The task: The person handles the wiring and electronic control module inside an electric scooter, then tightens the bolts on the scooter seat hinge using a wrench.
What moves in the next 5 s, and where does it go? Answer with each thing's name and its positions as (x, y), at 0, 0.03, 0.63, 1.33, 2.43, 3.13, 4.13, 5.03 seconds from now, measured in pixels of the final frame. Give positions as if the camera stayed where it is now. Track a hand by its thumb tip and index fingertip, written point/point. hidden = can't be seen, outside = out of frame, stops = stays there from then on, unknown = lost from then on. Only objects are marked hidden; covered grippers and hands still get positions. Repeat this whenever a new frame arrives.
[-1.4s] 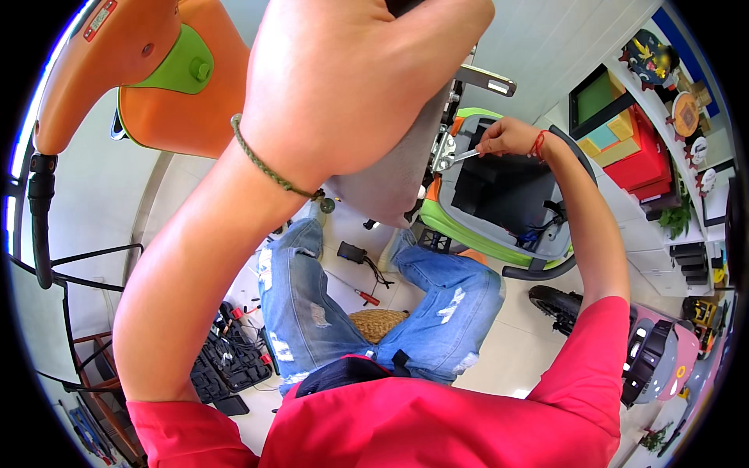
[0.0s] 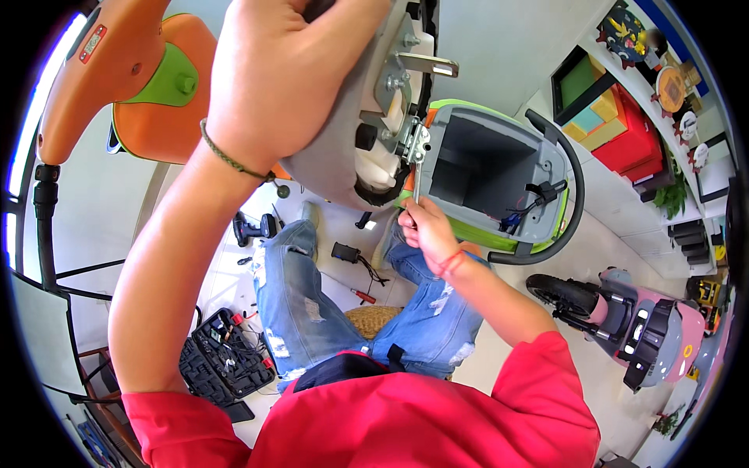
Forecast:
silver metal wrench: (417, 187) (418, 187) (458, 171) (450, 145) (442, 145) (442, 152) (431, 186) (422, 183)
gray hinged scooter seat: (363, 111) (362, 110) (346, 134) (345, 124) (357, 127) (345, 122) (361, 116) (378, 96)
left hand: outside outside outside outside (361, 2)/outside (383, 0)/outside outside outside
right hand: (405, 198)/(403, 206) (407, 200)/(406, 208) (472, 188)/(465, 189) (462, 137)/(466, 146) (455, 137)/(460, 138) (453, 142)/(467, 153) (434, 185)/(423, 196) (425, 173)/(416, 185)

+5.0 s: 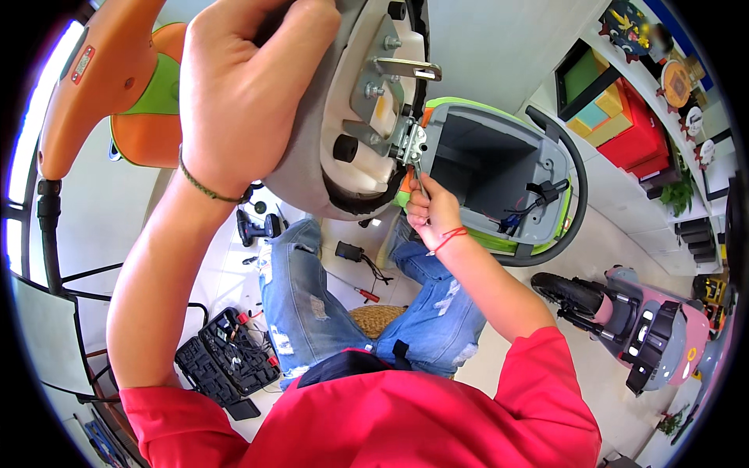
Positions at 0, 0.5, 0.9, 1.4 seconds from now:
silver metal wrench: (420, 184) (431, 177) stops
gray hinged scooter seat: (349, 108) (333, 131) (334, 131) (319, 135)
right hand: (423, 173)/(414, 186) (436, 183)/(439, 189) (428, 177)/(432, 188) (426, 178)/(440, 185)

